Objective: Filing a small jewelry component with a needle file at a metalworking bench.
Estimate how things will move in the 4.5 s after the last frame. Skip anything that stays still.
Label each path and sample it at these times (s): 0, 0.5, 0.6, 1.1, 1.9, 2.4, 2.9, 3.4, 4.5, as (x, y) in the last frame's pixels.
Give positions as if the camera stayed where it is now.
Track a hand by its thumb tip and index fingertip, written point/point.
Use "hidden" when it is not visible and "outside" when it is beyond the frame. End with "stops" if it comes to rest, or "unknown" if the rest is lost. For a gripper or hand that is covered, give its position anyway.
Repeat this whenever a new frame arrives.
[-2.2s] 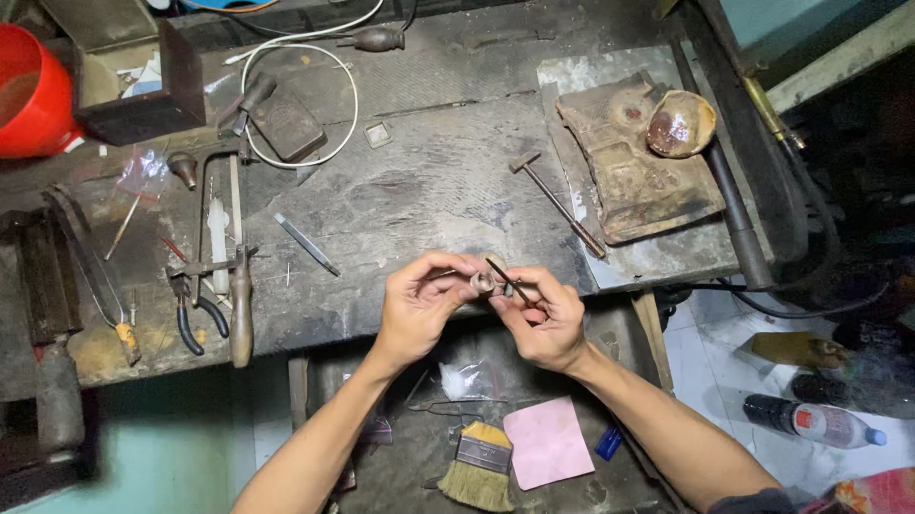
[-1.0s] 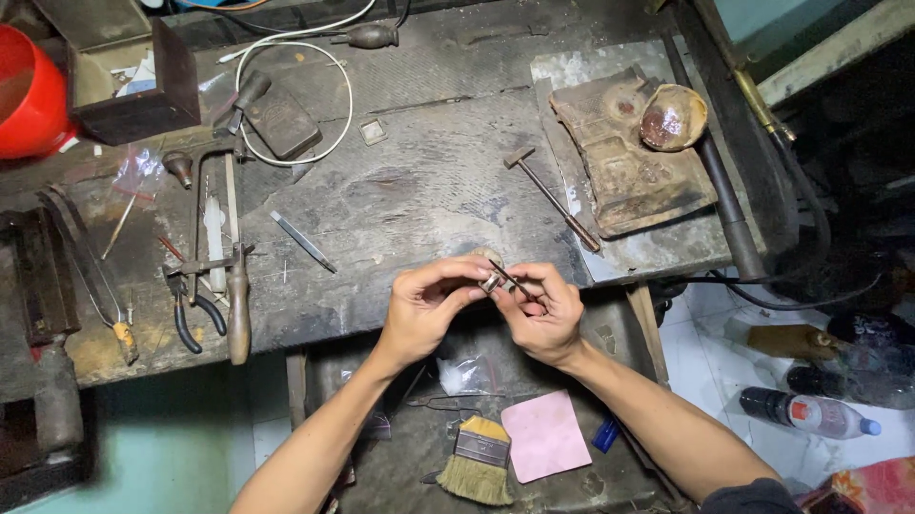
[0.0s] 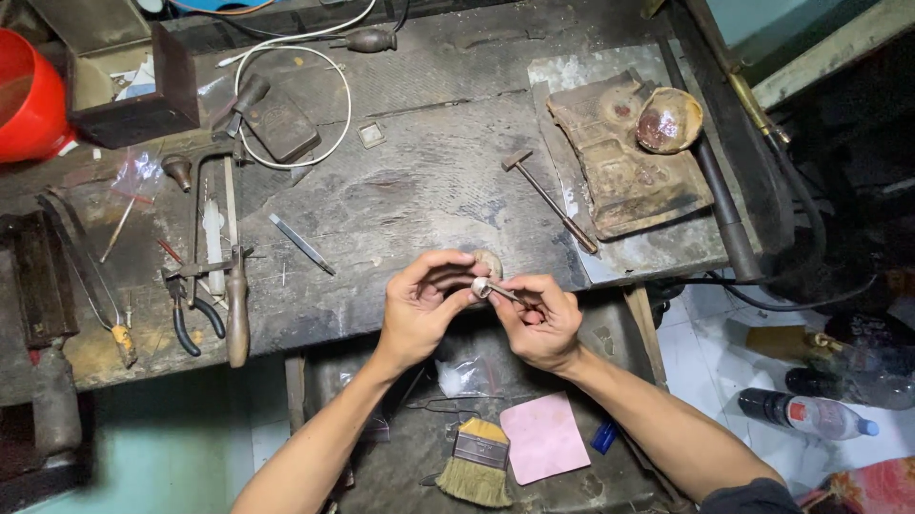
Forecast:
silver ring: (480, 287) (486, 282) (487, 282) (487, 283) (484, 287) (482, 288) (481, 283) (440, 254) (490, 256)
needle file: (509, 296) (506, 300) (506, 298) (506, 299) (498, 314) (488, 324) (497, 306) (518, 285) (558, 303)
left hand: (483, 295)/(474, 260) (483, 296)/(474, 263) (485, 297)/(478, 266) (487, 296)/(489, 269) (491, 298)/(486, 266) (485, 294)/(477, 260) (485, 294)/(474, 260) (443, 264)/(429, 244) (488, 268)/(495, 251)
right hand: (493, 293)/(502, 287) (493, 296)/(499, 285) (494, 296)/(502, 283) (494, 298)/(497, 288) (493, 304)/(488, 300) (492, 308)/(482, 305) (496, 307)/(494, 296) (512, 288)/(517, 278) (585, 339)/(574, 316)

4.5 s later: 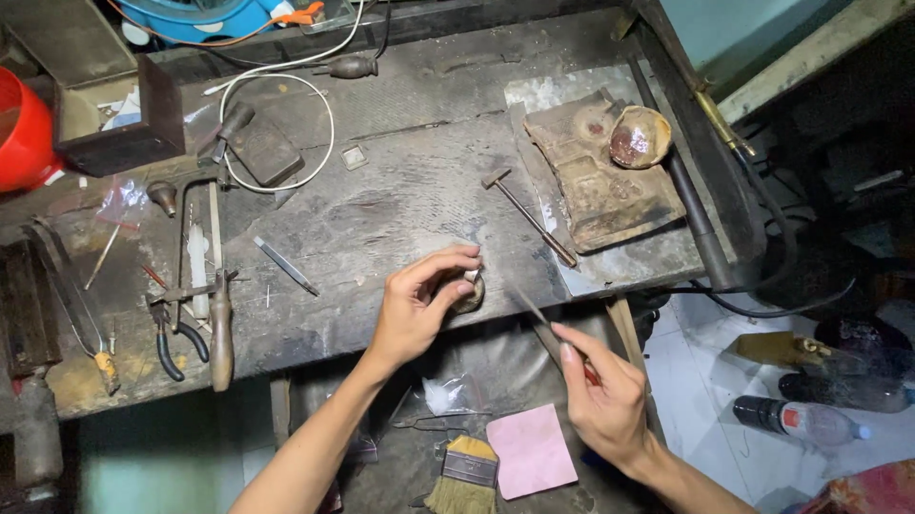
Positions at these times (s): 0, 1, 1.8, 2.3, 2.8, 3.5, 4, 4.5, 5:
needle file: (540, 317) (488, 296) (487, 287) (489, 290) (490, 291) (477, 276) stops
left hand: (470, 284)/(477, 268) (467, 279)/(437, 231) (472, 282)/(434, 230) (472, 283)/(438, 233) (474, 283)/(439, 233) stops
right hand: (568, 352)/(556, 330) (526, 330)/(507, 317) (517, 311)/(500, 304) (523, 316)/(506, 310) (525, 317)/(508, 309) (511, 310)/(499, 303) stops

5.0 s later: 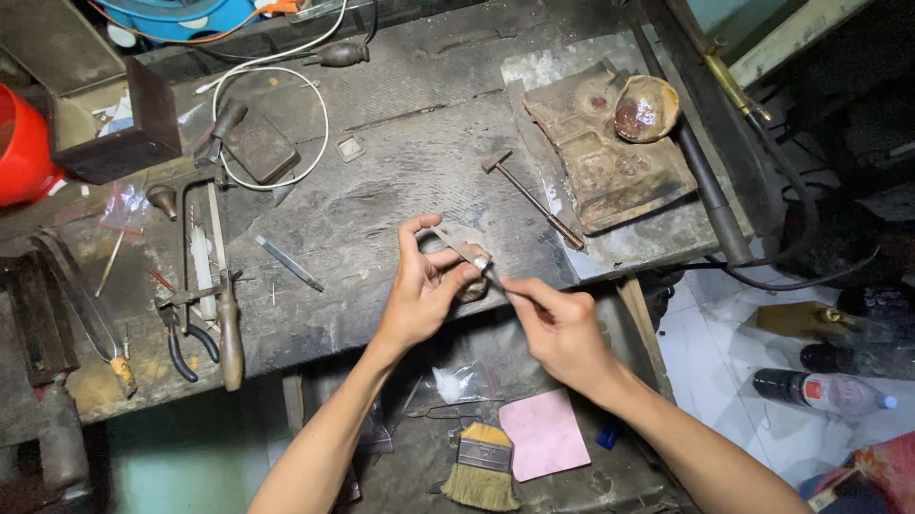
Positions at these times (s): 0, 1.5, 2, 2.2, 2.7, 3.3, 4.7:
needle file: (476, 263) (475, 262) (481, 266) (508, 290) (507, 290) (481, 263) (476, 263)
right hand: (518, 299)/(499, 293) (515, 299)/(499, 293) (526, 302)/(509, 296) (556, 327)/(536, 311) (557, 327)/(535, 312) (530, 302)/(509, 297) (513, 302)/(496, 285)

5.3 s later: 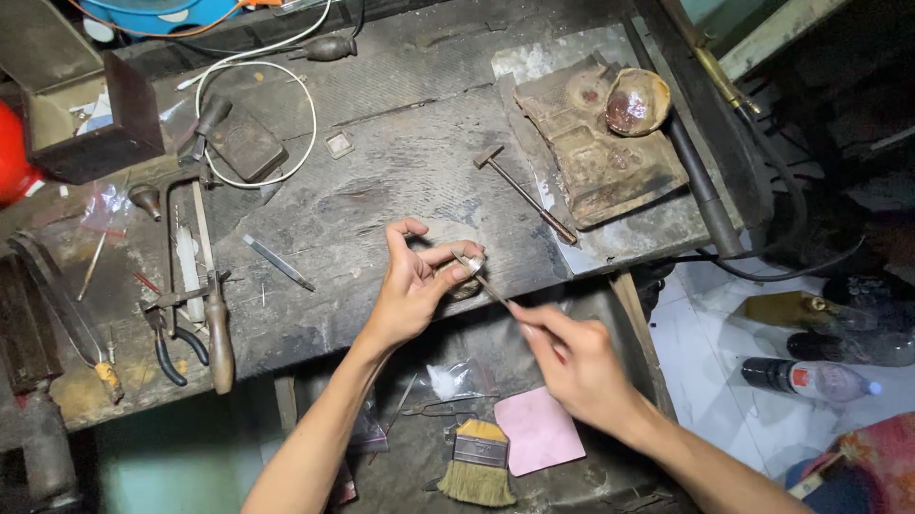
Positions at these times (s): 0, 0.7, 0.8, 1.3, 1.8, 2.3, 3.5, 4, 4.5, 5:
left hand: (462, 269)/(430, 237) (463, 269)/(430, 240) (464, 271)/(427, 249) (463, 270)/(426, 248) (463, 271)/(428, 248) (461, 271)/(425, 253) stops
right hand: (524, 333)/(502, 317) (526, 330)/(513, 314) (525, 324)/(513, 299) (524, 328)/(510, 298) (525, 317)/(507, 307) (521, 316)/(500, 302) (522, 321)/(499, 307) (527, 324)/(506, 309) stops

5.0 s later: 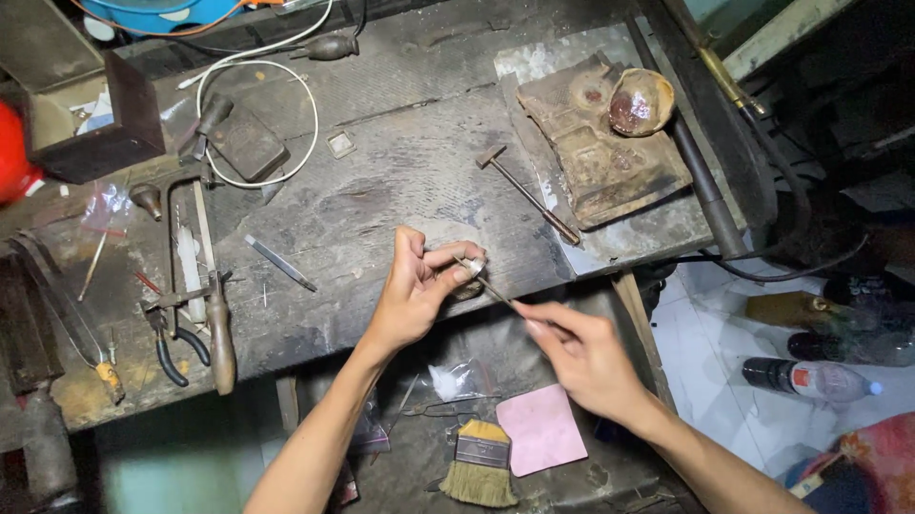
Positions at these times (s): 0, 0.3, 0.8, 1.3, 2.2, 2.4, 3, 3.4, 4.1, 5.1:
needle file: (495, 291) (467, 261) (468, 260) (465, 259) (485, 273) (476, 267) (500, 291) (473, 264) (505, 299) (499, 296)
right hand: (529, 323)/(507, 306) (507, 296)/(487, 287) (502, 295)/(481, 287) (499, 295)/(480, 284) (524, 312)/(505, 302) (518, 309)/(496, 296) (536, 336)/(518, 316) (511, 299)/(486, 290) (543, 343)/(524, 325) (534, 333)/(511, 317)

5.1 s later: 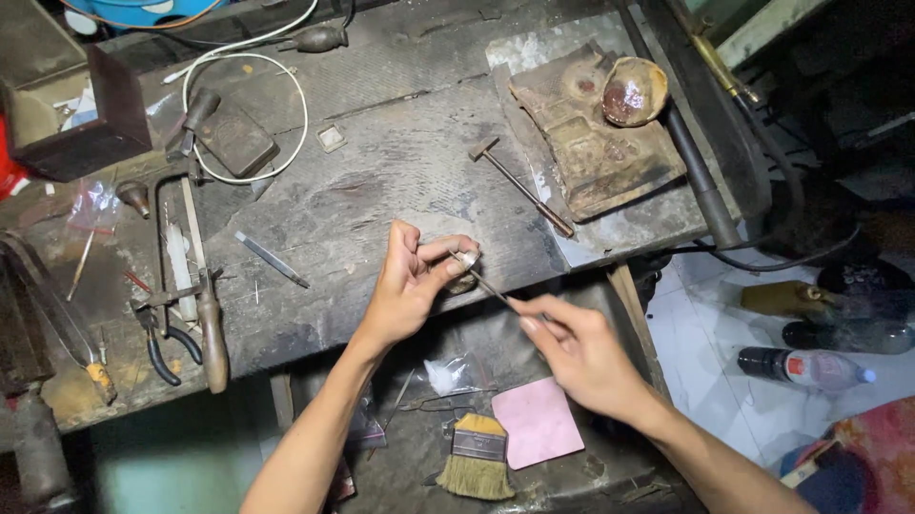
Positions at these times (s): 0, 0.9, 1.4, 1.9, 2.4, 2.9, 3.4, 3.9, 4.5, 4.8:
needle file: (490, 288) (463, 257) (463, 253) (492, 283) (496, 285) (497, 285) (498, 285) (501, 289) (484, 277) (469, 258)
right hand: (525, 325)/(502, 310) (502, 302)/(483, 292) (493, 286)/(472, 279) (529, 320)/(509, 309) (533, 324)/(515, 312) (531, 323)/(516, 308) (537, 322)/(520, 308) (535, 332)/(522, 304) (520, 315)/(501, 307) (505, 293)/(485, 288)

